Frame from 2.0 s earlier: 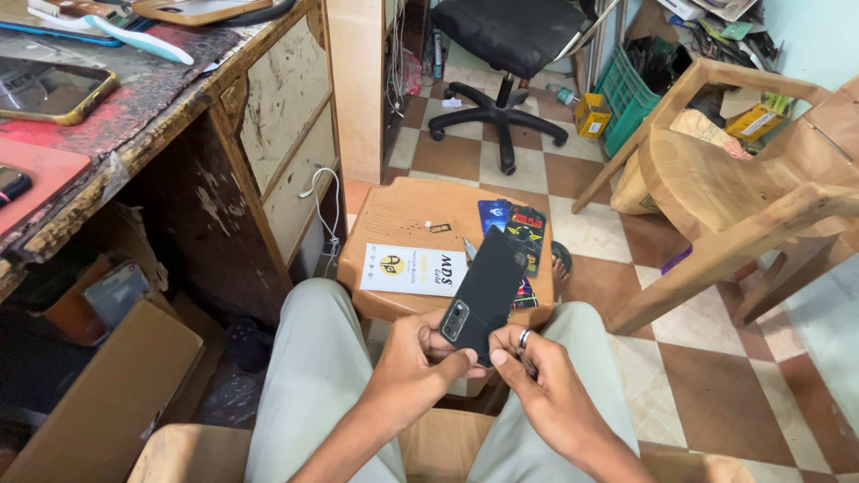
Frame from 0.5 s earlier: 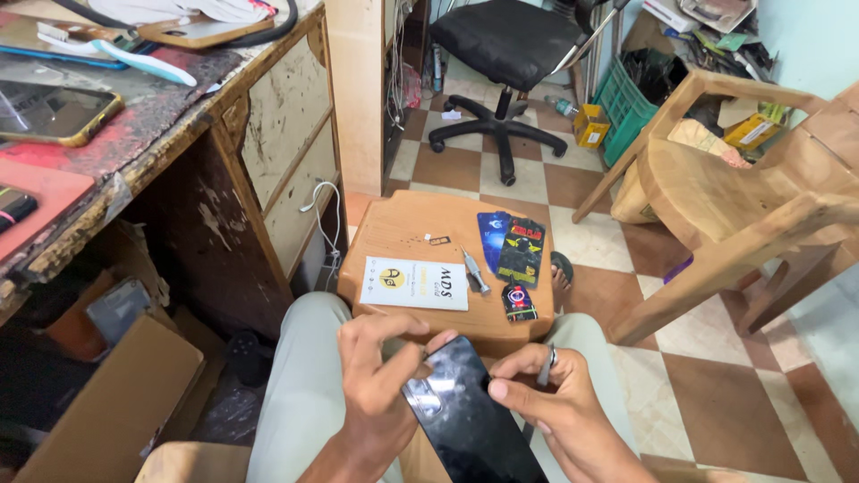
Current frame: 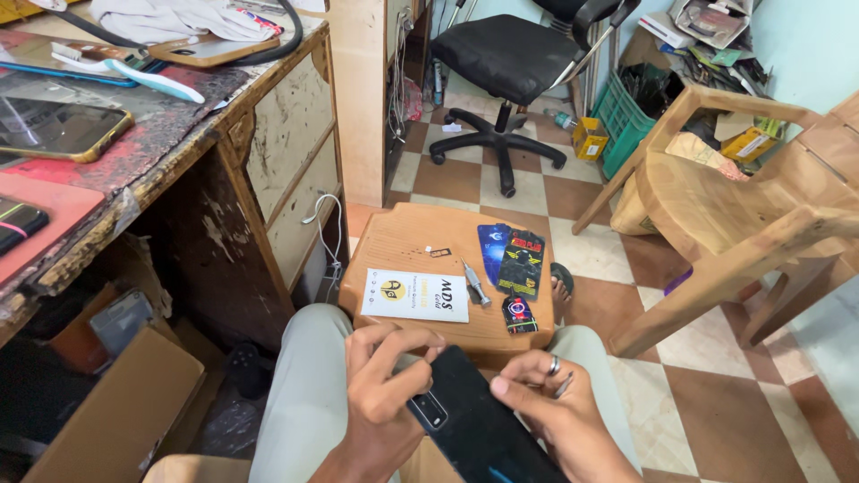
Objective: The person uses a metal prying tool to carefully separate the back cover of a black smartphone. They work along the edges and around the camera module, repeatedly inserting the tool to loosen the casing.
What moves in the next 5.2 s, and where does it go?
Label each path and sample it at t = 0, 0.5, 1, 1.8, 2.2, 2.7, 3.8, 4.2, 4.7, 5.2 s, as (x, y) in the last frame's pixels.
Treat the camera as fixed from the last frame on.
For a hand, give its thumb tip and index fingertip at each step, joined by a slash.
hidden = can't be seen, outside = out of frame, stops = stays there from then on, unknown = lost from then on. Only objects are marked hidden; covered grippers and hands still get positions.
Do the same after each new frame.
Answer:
black smartphone: (486, 429) (464, 348) (423, 313) (413, 287) stops
metal tweezers (prying tool): (560, 392) (550, 437) (538, 426) (496, 405) (495, 396) (469, 376) (425, 384) (443, 379) (424, 374) (440, 376)
left hand: (446, 365)/(420, 386) (408, 366)/(390, 375) (423, 382)/(425, 375) (411, 351)/(411, 339) (497, 391)/(503, 368) (416, 384)/(439, 367) (471, 410)/(439, 418) (484, 374)/(464, 390) (462, 376)/(444, 382) (471, 404)/(475, 390)
right hand: (499, 387)/(508, 385) (528, 365)/(519, 351) (505, 394)/(494, 385) (512, 372)/(493, 359) (504, 374)/(484, 370) (506, 380)/(485, 397) (480, 411)/(492, 438) (507, 386)/(508, 381) (499, 370)/(493, 355) (505, 389)/(505, 409)

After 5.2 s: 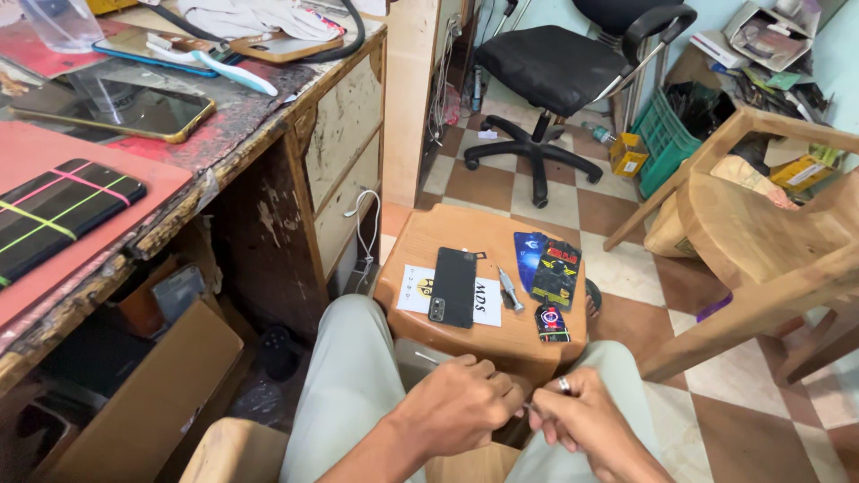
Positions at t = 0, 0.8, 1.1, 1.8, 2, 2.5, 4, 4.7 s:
metal tweezers (prying tool): (472, 380) (466, 383) (472, 384) (470, 429) (472, 400) (469, 369) (461, 358) (469, 364)
left hand: (503, 410)/(508, 397) (493, 401)/(499, 404) (486, 419)/(498, 409) (507, 419)/(492, 442) (497, 415)/(497, 422) (489, 404)/(495, 395) (460, 389)/(485, 383) (475, 398)/(479, 390)
right hand: (536, 400)/(535, 420) (537, 398)/(524, 415) (538, 414)/(540, 439) (537, 429)/(533, 417) (526, 419)/(519, 431) (524, 397)/(524, 428) (531, 390)/(523, 415) (514, 407)/(511, 428)

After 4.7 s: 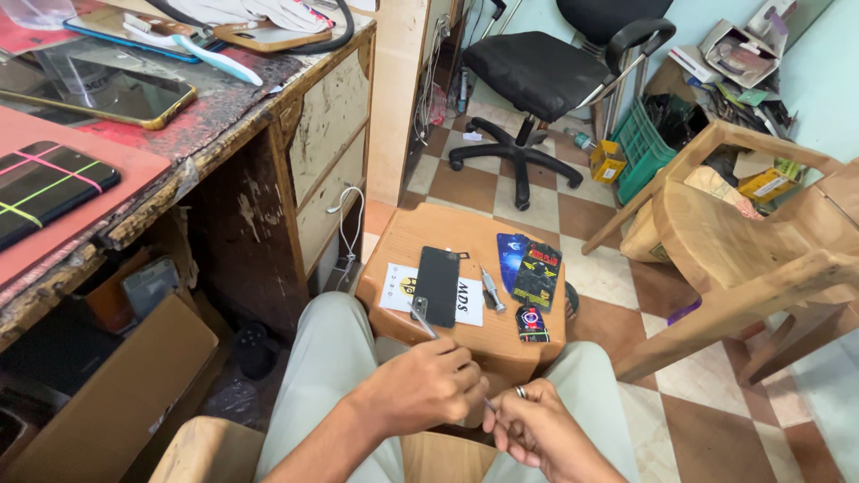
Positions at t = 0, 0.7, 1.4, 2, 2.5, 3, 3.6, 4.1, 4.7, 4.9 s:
metal tweezers (prying tool): (454, 361) (454, 360) (383, 293) (427, 343) (441, 362) (383, 289) (471, 372) (540, 373) (525, 362) (500, 374)
left hand: (459, 394)/(464, 386) (449, 393)/(470, 380) (403, 318)/(421, 305) (435, 372)/(464, 356) (472, 396)/(461, 388) (418, 295)/(419, 285) (487, 361)/(491, 349) (429, 329)/(426, 335) (420, 307)/(425, 318) (414, 315)/(420, 322)
right hand: (498, 403)/(494, 424) (509, 390)/(523, 401) (563, 370)/(555, 383) (498, 379)/(482, 367) (501, 402)/(514, 409) (570, 351)/(569, 347) (479, 390)/(465, 381) (537, 369)/(523, 355) (526, 367)/(512, 365) (502, 384)/(495, 354)

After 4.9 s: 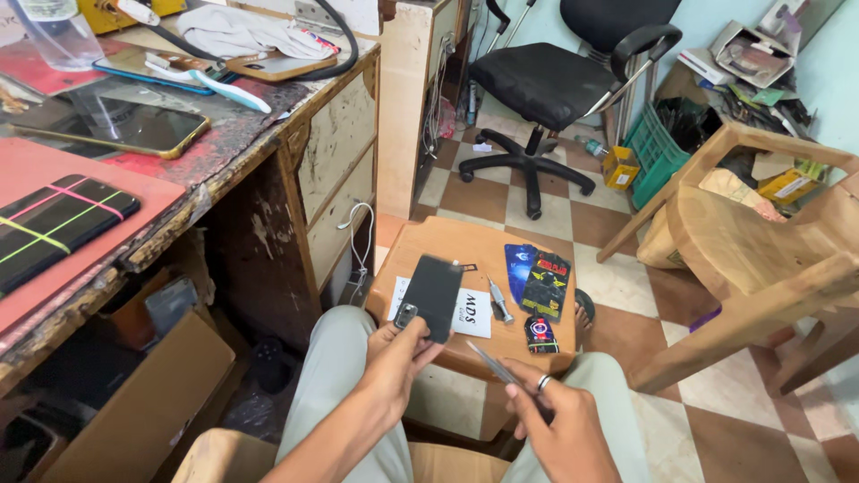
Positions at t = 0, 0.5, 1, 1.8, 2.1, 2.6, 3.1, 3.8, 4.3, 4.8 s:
black smartphone: (428, 298) (426, 299) (438, 307) (435, 305) (449, 314) stops
metal tweezers (prying tool): (510, 381) (502, 385) (507, 385) (494, 387) (497, 395) (496, 395) (498, 395) (499, 400) (502, 405) (499, 408)
left hand: (423, 323)/(429, 331) (426, 342)/(420, 344) (429, 341)/(424, 347) (437, 349)/(433, 347) (440, 358)/(440, 352) (438, 355)/(429, 350) (438, 356)/(430, 350) (444, 362)/(444, 344) stops
right hand: (512, 391)/(505, 361) (506, 401)/(505, 351) (511, 399)/(522, 345) (521, 418)/(495, 374) (516, 420)/(494, 379) (512, 418)/(493, 375) (514, 418)/(496, 375) (525, 420)/(507, 397) (499, 414)/(498, 398) (502, 426)/(494, 404)

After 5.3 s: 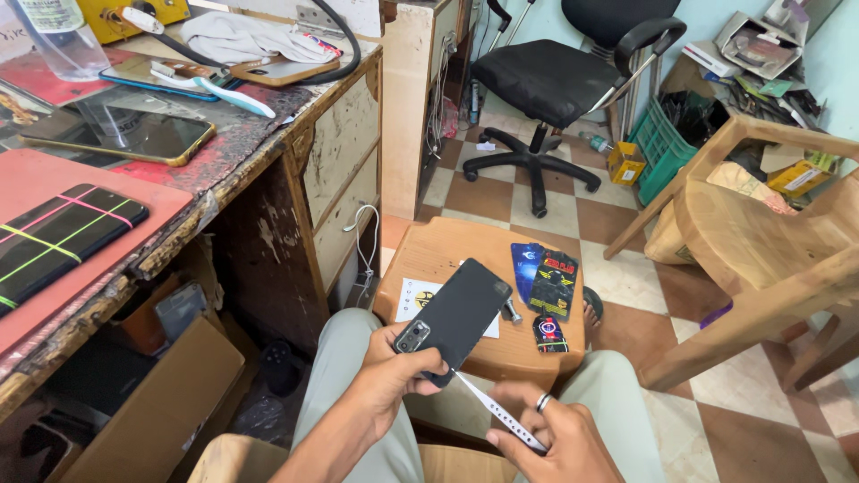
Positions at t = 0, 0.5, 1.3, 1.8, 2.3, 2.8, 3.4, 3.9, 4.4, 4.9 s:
right hand: (500, 430)/(497, 395) (504, 426)/(490, 409) (505, 419)/(501, 412) (504, 424)/(498, 406) (498, 433)/(496, 403) (501, 415)/(492, 408) (498, 423)/(496, 407) (497, 432)/(499, 417) (509, 409)/(510, 404) (510, 414)/(518, 404)

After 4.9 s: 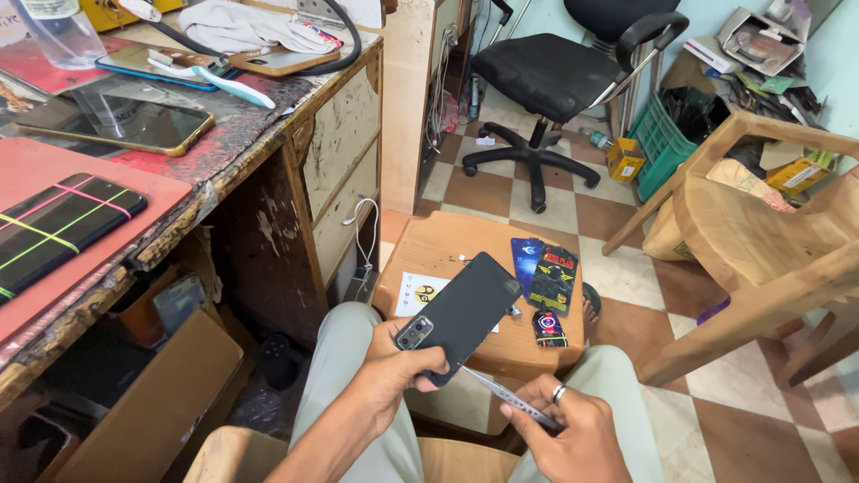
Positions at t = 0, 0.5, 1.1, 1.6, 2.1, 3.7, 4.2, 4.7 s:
black smartphone: (458, 317) (458, 318) (456, 314) (456, 315) (456, 317) hidden hidden (424, 203)
left hand: (444, 363)/(444, 349) (444, 363)/(445, 348) (444, 360)/(444, 345) (443, 358)/(442, 344) (444, 361)/(444, 350) (429, 235)/(422, 206) unknown
right hand: (510, 409)/(518, 399) (511, 414)/(512, 399) (511, 412)/(512, 395) (503, 414)/(507, 400) (517, 403)/(516, 426) unknown

